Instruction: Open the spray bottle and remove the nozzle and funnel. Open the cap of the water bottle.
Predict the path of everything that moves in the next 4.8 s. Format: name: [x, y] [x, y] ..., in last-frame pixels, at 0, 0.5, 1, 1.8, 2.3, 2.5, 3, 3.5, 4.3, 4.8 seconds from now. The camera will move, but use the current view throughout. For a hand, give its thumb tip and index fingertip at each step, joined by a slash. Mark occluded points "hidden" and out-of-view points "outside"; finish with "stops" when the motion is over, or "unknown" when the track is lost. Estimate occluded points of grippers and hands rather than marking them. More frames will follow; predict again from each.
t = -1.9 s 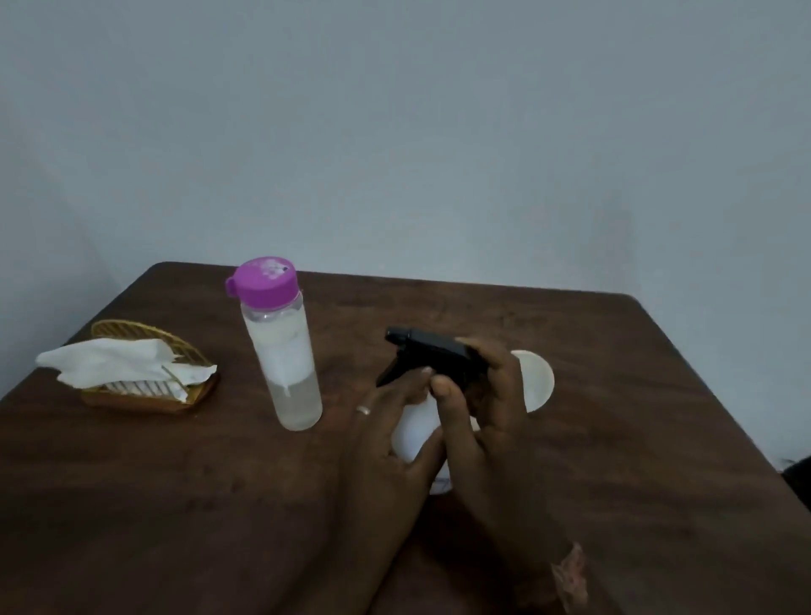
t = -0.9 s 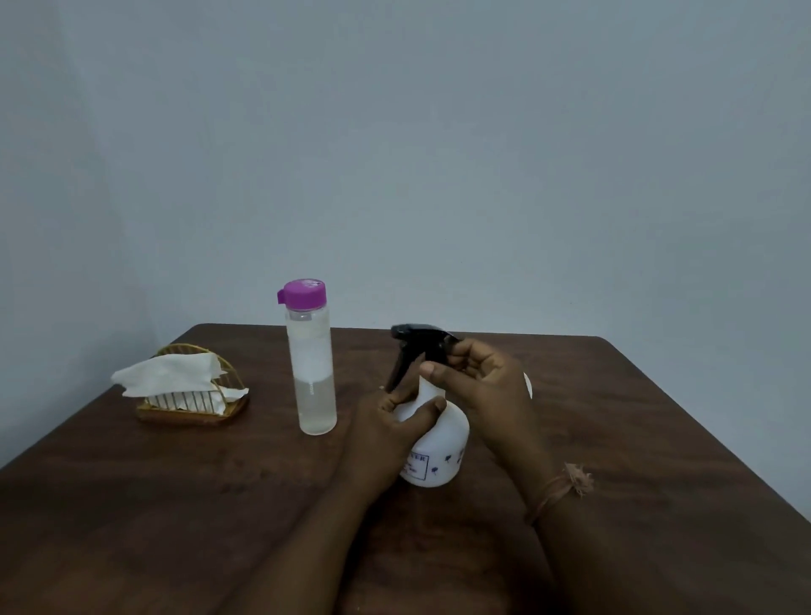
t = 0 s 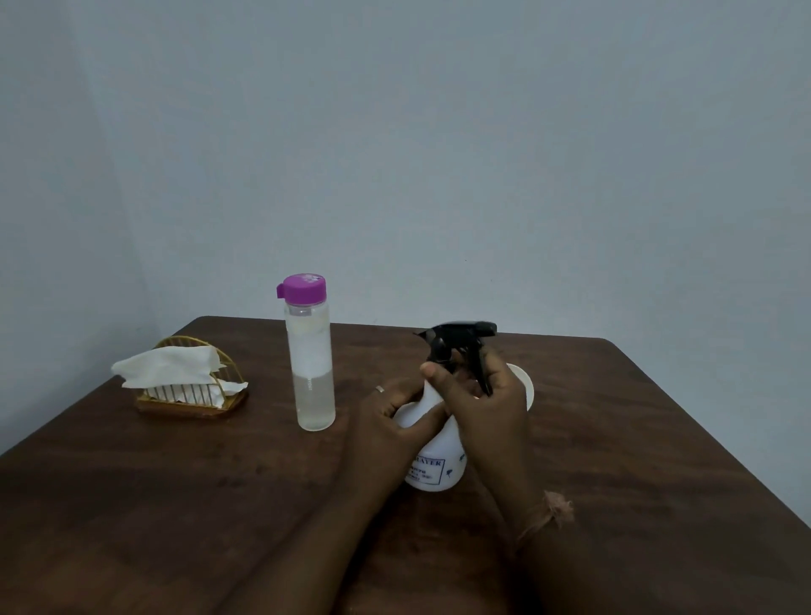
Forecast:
black trigger spray nozzle: [459, 337] [552, 300] [625, 396] [572, 407] [536, 415] stops
white spray bottle: [433, 443] [433, 440] [412, 429] [396, 433] stops
clear water bottle: [310, 364] [310, 364] [310, 364] [310, 364] [310, 364] [314, 368] [322, 380] [325, 376] [334, 375] [311, 363]
purple bottle cap: [303, 289] [303, 289] [303, 289] [303, 289] [294, 298] [284, 300] [307, 320] [308, 314] [328, 311] [473, 304]
left hand: [443, 401]/[445, 384] [447, 403]/[436, 385] [422, 393]/[409, 365] [383, 375]/[388, 362] unknown
right hand: [429, 368]/[446, 346] [524, 314]/[524, 304] [588, 374]/[582, 381] [487, 375]/[558, 356] [263, 320]/[290, 281] [237, 329]/[292, 300] [344, 336]/[283, 332] [294, 321]/[267, 293] [299, 330]/[321, 309] [453, 313]/[469, 289]

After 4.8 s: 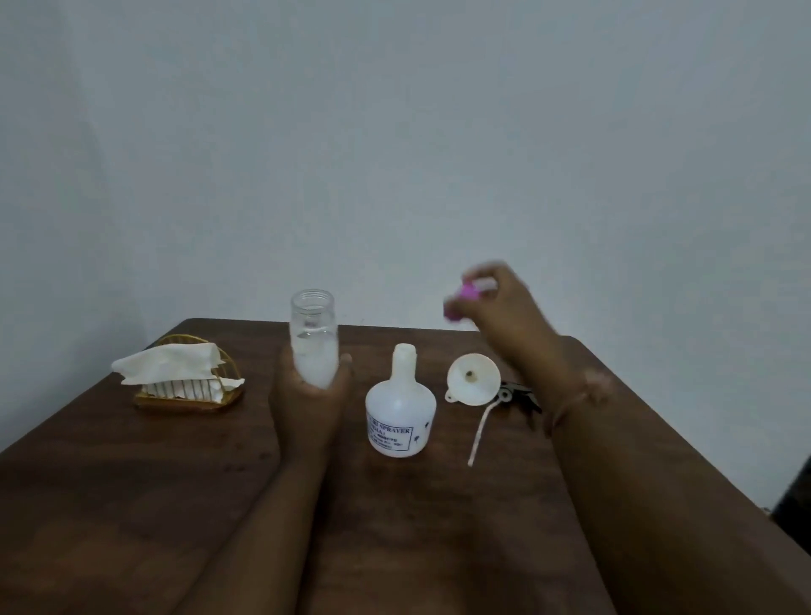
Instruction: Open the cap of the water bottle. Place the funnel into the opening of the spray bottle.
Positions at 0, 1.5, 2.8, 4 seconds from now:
white spray bottle: [400, 410] [406, 400] [369, 380] [349, 358]
clear water bottle: [314, 355] [463, 324] [418, 384] [418, 384]
purple bottle cap: [463, 299] [462, 422] stops
white plastic funnel: [473, 379] hidden [473, 382] [356, 251]
left hand: [349, 355]/[314, 346] [440, 424]/[387, 388] [400, 396]/[349, 354] [378, 363]/[322, 330]
right hand: [446, 307]/[459, 286] [442, 335]/[469, 282] [490, 365]/[478, 366] [363, 253]/[374, 262]

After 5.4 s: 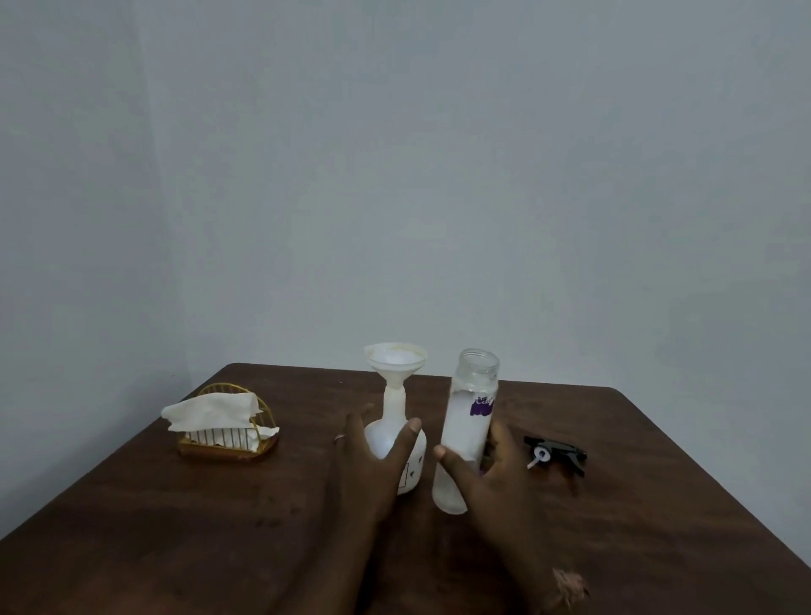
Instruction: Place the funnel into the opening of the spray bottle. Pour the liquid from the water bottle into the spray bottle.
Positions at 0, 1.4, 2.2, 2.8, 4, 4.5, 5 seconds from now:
white spray bottle: [394, 446] [419, 458] stops
clear water bottle: [465, 431] [481, 352] [492, 352] [484, 342] [481, 336] stops
left hand: [417, 425]/[374, 401] [430, 379]/[378, 341] [437, 378]/[383, 339] stops
right hand: [438, 454]/[459, 424] [460, 368]/[476, 321] [494, 378]/[481, 322] [499, 368]/[475, 317] [496, 360]/[469, 310] stops

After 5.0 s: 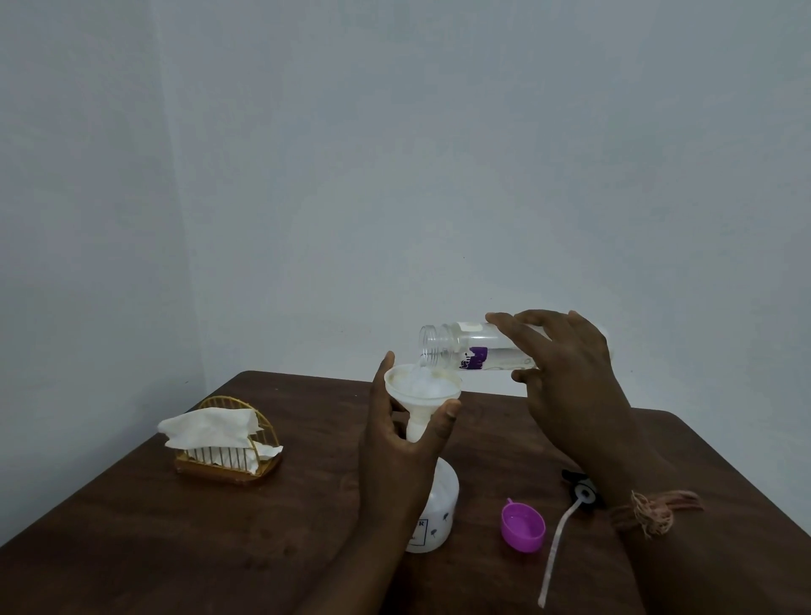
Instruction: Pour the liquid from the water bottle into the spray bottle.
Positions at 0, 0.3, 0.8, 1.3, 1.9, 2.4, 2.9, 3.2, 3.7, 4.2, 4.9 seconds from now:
right hand: [532, 377]/[499, 316] [533, 376]/[500, 315] [537, 376]/[504, 316] [539, 372]/[508, 311] [541, 374]/[504, 312] [541, 374]/[506, 313] [543, 370]/[508, 313] stops

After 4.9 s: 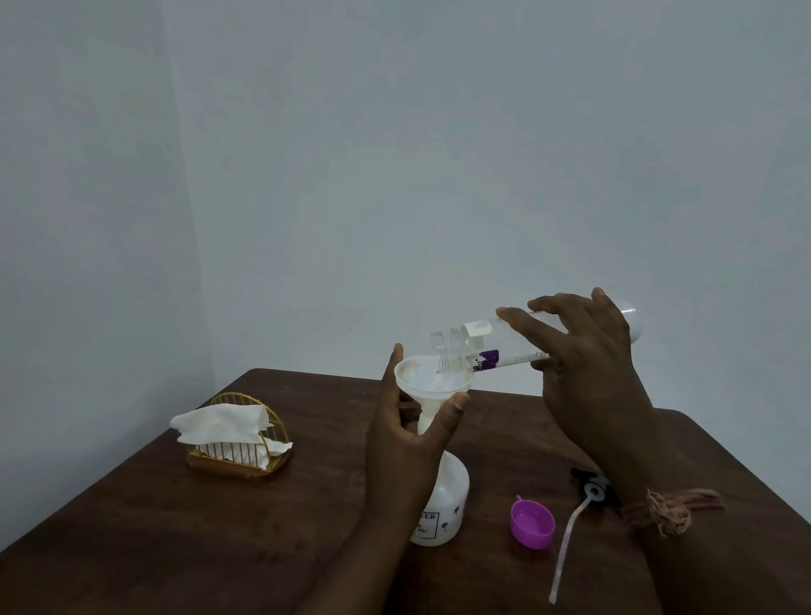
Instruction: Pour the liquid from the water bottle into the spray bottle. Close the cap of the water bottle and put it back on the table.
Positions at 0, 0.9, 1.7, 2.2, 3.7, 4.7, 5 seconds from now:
clear water bottle: [533, 336] [530, 329] [523, 324] [526, 322] [524, 390] [517, 401] [517, 401]
left hand: [462, 398]/[402, 344] [465, 402]/[402, 347] [462, 404]/[403, 348] [462, 404]/[401, 349] [460, 404]/[401, 348] [459, 402]/[395, 348] [453, 405]/[380, 358]
right hand: [554, 364]/[513, 310] [562, 350]/[505, 309] [554, 342]/[494, 307] [560, 341]/[498, 303] [507, 410]/[526, 371] [509, 422]/[555, 415] [504, 528]/[525, 506]

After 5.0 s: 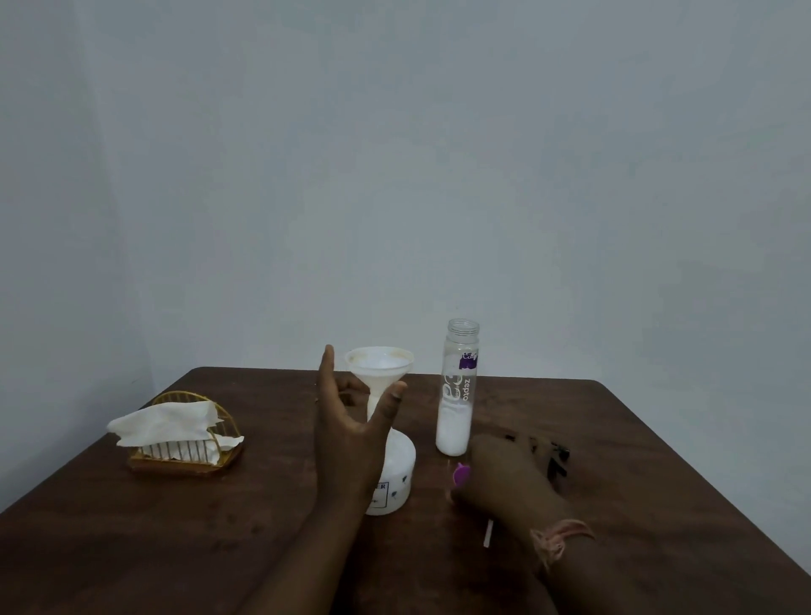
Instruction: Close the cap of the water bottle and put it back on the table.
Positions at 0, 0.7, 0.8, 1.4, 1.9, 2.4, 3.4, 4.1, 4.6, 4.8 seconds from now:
clear water bottle: [457, 387] [457, 387] [457, 387] [513, 376] [388, 374] [399, 430] [394, 470] [360, 464] [301, 448] [280, 437]
purple bottle cap: [463, 477] [520, 410] [528, 409] [624, 317] [555, 234] [472, 308] [429, 348] [383, 356] [295, 348] [258, 354]
left hand: [397, 383]/[329, 345] [496, 381]/[458, 364] [498, 382]/[439, 362] [541, 349]/[501, 317] [459, 333]/[431, 273] [455, 415]/[424, 340] [429, 452]/[411, 384] [395, 455]/[369, 384] [333, 418]/[300, 380] [303, 404]/[258, 374]
right hand: [447, 490]/[466, 470] [495, 416]/[516, 395] [501, 416]/[523, 393] [577, 333]/[612, 292] [519, 274]/[515, 207] [474, 341]/[430, 294] [417, 352]/[401, 328] [393, 395]/[350, 334] [320, 373]/[360, 341] [376, 458]/[435, 458]

